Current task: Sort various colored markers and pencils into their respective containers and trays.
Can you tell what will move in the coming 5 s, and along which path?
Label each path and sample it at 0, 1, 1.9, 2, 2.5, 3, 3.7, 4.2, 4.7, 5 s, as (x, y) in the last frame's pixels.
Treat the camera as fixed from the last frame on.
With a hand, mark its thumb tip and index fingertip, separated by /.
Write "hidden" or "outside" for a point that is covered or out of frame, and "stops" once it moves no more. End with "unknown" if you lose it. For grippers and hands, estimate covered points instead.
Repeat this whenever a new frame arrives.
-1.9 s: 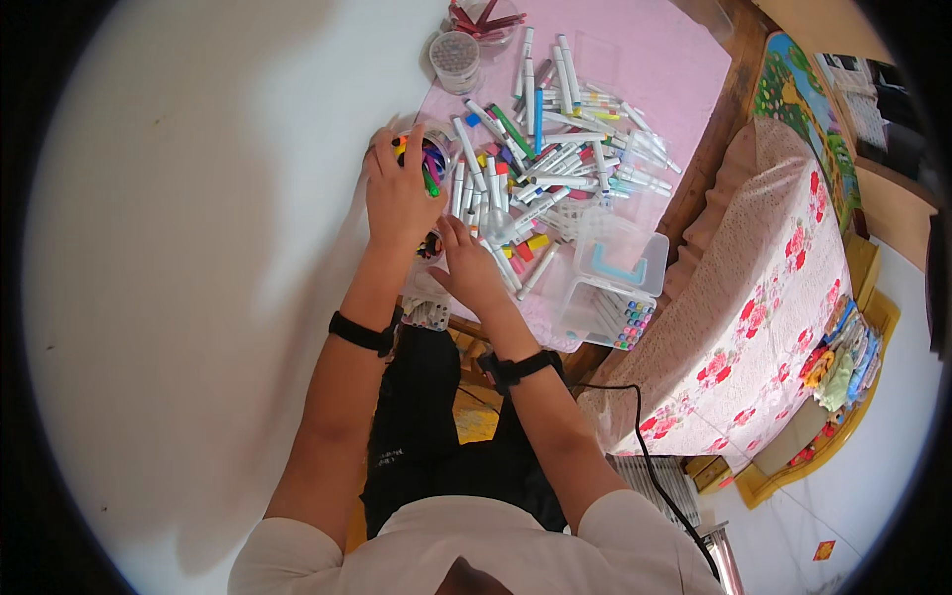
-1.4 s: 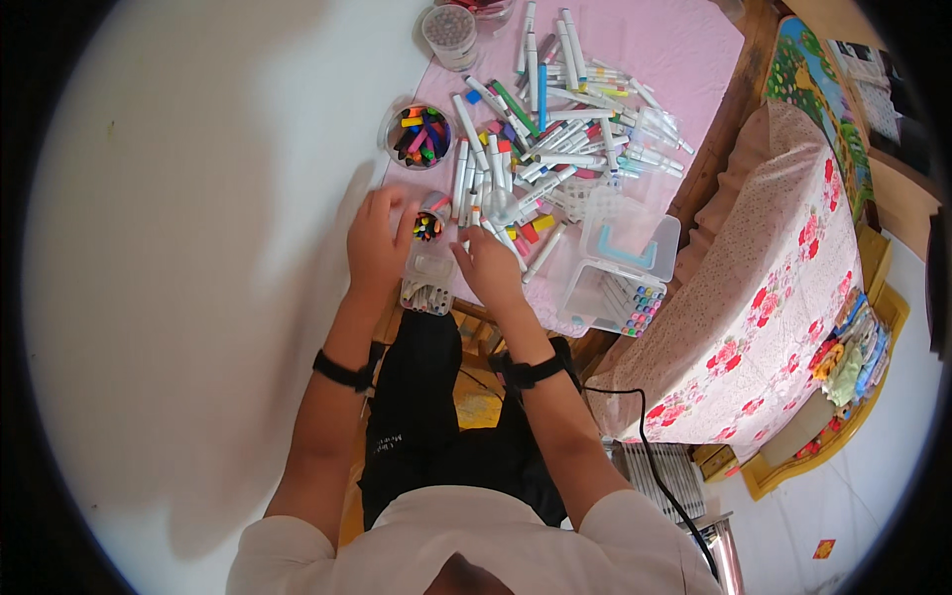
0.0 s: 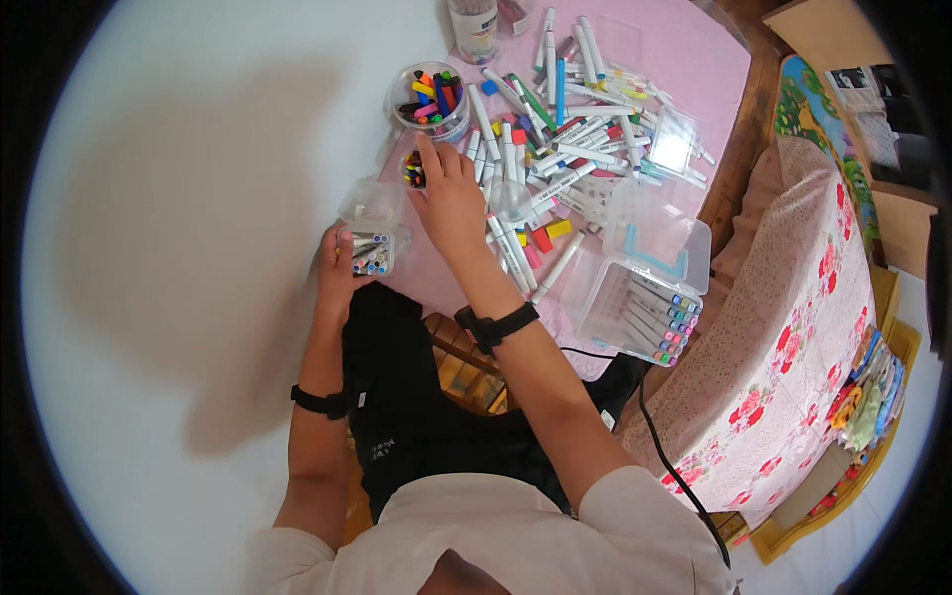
clear marker case with blue handle: (640, 308) (640, 308) (650, 298) (648, 297) (611, 321) (603, 328) (596, 357) (596, 357) (596, 357) (599, 324)
clear plastic grid insert: (601, 201) (601, 201) (601, 201) (601, 201) (601, 201) (601, 201) (611, 198) (556, 275) (599, 342) (578, 329)
left hand: (345, 230)/(351, 226) (388, 295)/(370, 275) (507, 284)/(521, 274) (504, 283)/(519, 273) (517, 251)/(494, 202) (505, 242)/(488, 194) (575, 196)/(600, 167) (524, 241)/(570, 256) (557, 313)/(588, 300) (540, 296)/(551, 273)
right hand: (415, 197)/(421, 140) (439, 265)/(441, 239) (578, 312)/(597, 285) (584, 312)/(595, 283) (548, 337)/(558, 301) (532, 336)/(553, 301) (615, 349)/(628, 330) (606, 352)/(623, 334) (593, 350)/(608, 337) (577, 336)/(587, 320)

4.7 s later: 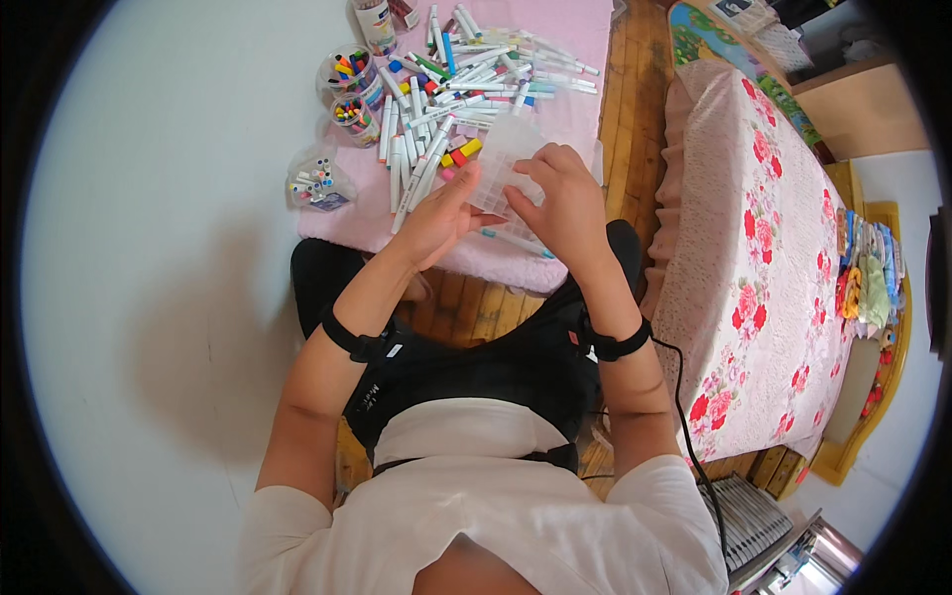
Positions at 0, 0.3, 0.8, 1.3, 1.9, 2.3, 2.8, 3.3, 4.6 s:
clear plastic grid insert: (509, 168) (502, 197) (500, 209) (501, 215) (499, 217) (498, 216) (512, 228) (511, 222) (506, 217)
left hand: (465, 160)/(498, 162) (467, 198)/(472, 177) (470, 224)/(469, 210) (472, 227)/(469, 214) (470, 230)/(463, 218) (471, 227)/(466, 215) (490, 226)/(506, 225) (487, 228)/(497, 233) (489, 230)/(493, 234)
right hand: (513, 191)/(520, 170) (508, 213)/(513, 199) (512, 223)/(515, 209) (509, 231)/(502, 227) (512, 238)/(505, 241) (506, 234)/(501, 234) (541, 221)/(534, 225) (540, 211)/(540, 191) (548, 206)/(559, 186)

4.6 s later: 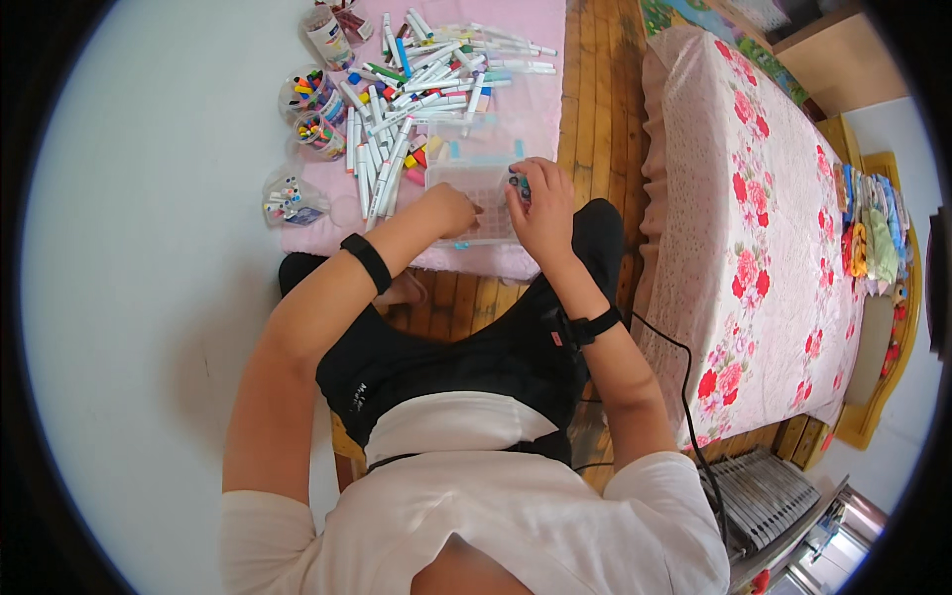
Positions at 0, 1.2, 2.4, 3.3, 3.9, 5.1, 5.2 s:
clear plastic grid insert: (479, 210) hidden hidden (464, 197) (464, 197) hidden hidden
bunch of white markers with orange, green and pale blue caps: (384, 173) (397, 163) (526, 179) (519, 197) (510, 225) stops
left hand: (464, 224)/(470, 228) (409, 197)/(375, 152) (523, 192)/(507, 160) (509, 222)/(507, 178) (502, 254)/(508, 217) (393, 163)/(362, 139) (393, 164)/(362, 140)
right hand: (512, 193)/(521, 172) (423, 212)/(444, 163) (497, 190)/(518, 162) (501, 209)/(508, 187) (521, 209)/(524, 202) (431, 200)/(452, 158) (432, 200)/(452, 158)

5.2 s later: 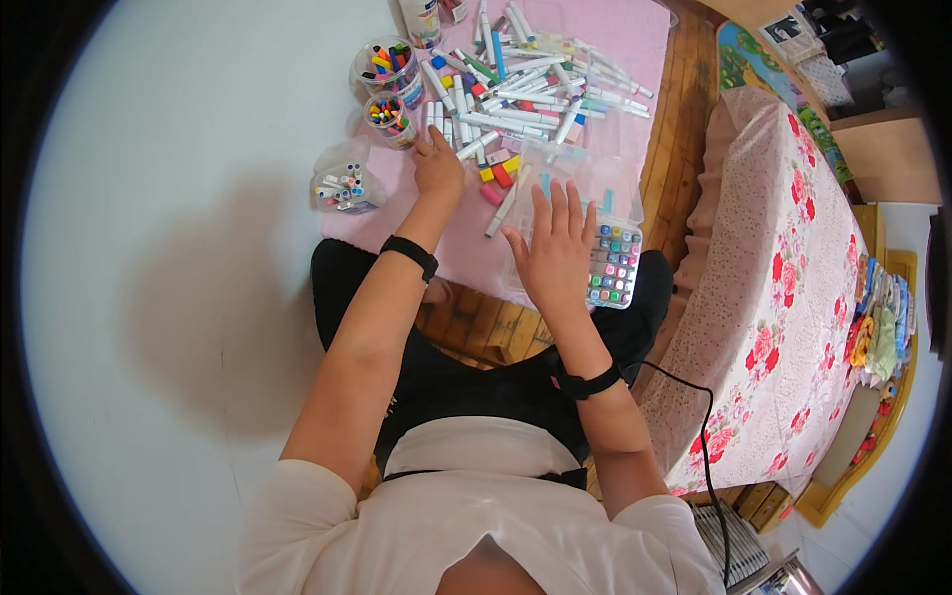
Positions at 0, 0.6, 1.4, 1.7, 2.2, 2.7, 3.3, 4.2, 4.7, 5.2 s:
bunch of white markers with coral, blue and pink caps: (439, 126) (567, 193) (607, 230) (621, 239) (589, 255) (592, 257) (616, 250) (621, 259) (619, 258) (608, 248)
left hand: (457, 164)/(429, 130) (540, 231)/(534, 175) (577, 237)/(577, 208) (627, 272)/(631, 219) (584, 223)/(612, 195) (568, 221)/(594, 199) (559, 212)/(583, 216) (584, 256)/(591, 242) (589, 262)/(601, 250) (586, 263)/(598, 251)
right hand: (509, 230)/(542, 191) (522, 235)/(554, 183) (572, 239)/(584, 225) (582, 242)/(595, 224) (595, 244)/(603, 225) (621, 249)/(621, 239) (691, 263)/(699, 262) (701, 275)/(708, 275) (694, 275)/(702, 277) unknown

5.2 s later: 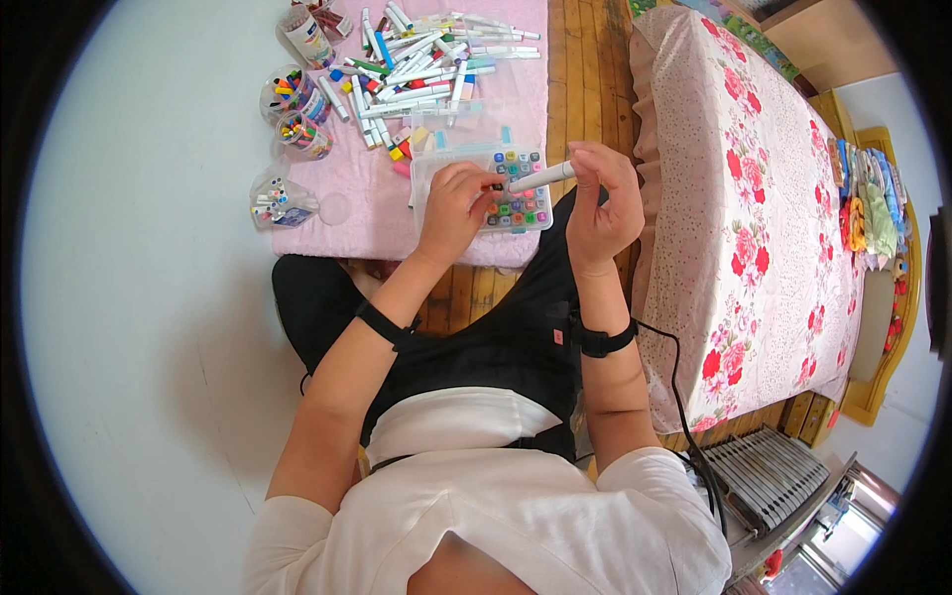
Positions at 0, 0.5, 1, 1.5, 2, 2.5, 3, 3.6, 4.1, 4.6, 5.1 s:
bunch of white markers with coral, blue and pink caps: (521, 181) (523, 184) (516, 178) (491, 186) (491, 186) (491, 186) (491, 186) hidden hidden hidden hidden
bunch of white markers with blue, tan and gray caps: hidden hidden (365, 116) (365, 116) (365, 116) (358, 98) (361, 110) (388, 133) (476, 139) (486, 163) (476, 165)
left hand: (494, 197)/(501, 182) (506, 204)/(504, 191) (457, 160)/(467, 160) (462, 164)/(475, 168) (418, 164)/(420, 153) (385, 122)/(358, 97) (382, 146)/(348, 110) (441, 147)/(431, 129) (487, 174)/(486, 134) (480, 182)/(478, 145) (467, 177)/(477, 147)

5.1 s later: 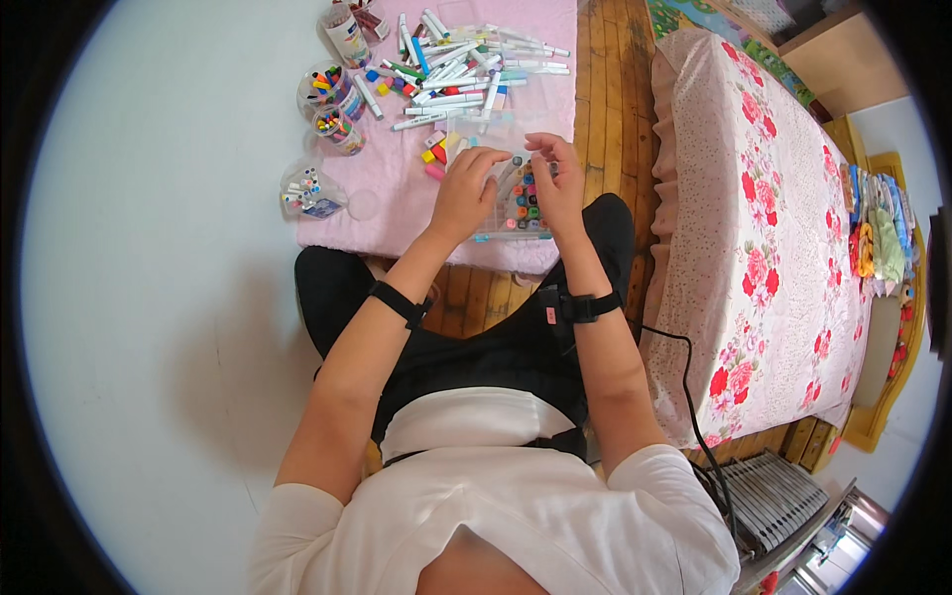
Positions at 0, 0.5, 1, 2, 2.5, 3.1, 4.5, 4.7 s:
bunch of white markers with gray, blue and orange caps: (439, 110) (439, 110) (439, 110) (439, 110) (439, 110) (439, 112) (403, 187) (390, 169)
left hand: (497, 181)/(509, 154) (504, 181)/(504, 161) (501, 180)/(506, 165) (417, 165)/(414, 149) (397, 137)/(386, 121) (435, 126)/(448, 102) (419, 196)/(416, 182) (418, 189)/(413, 165)
right hand: (537, 155)/(532, 140) (516, 173)/(521, 159) (521, 171)/(526, 160) (488, 162)/(481, 143) (474, 179)/(466, 157) (475, 169)/(469, 150) (377, 203)/(399, 167) (368, 194)/(392, 149)

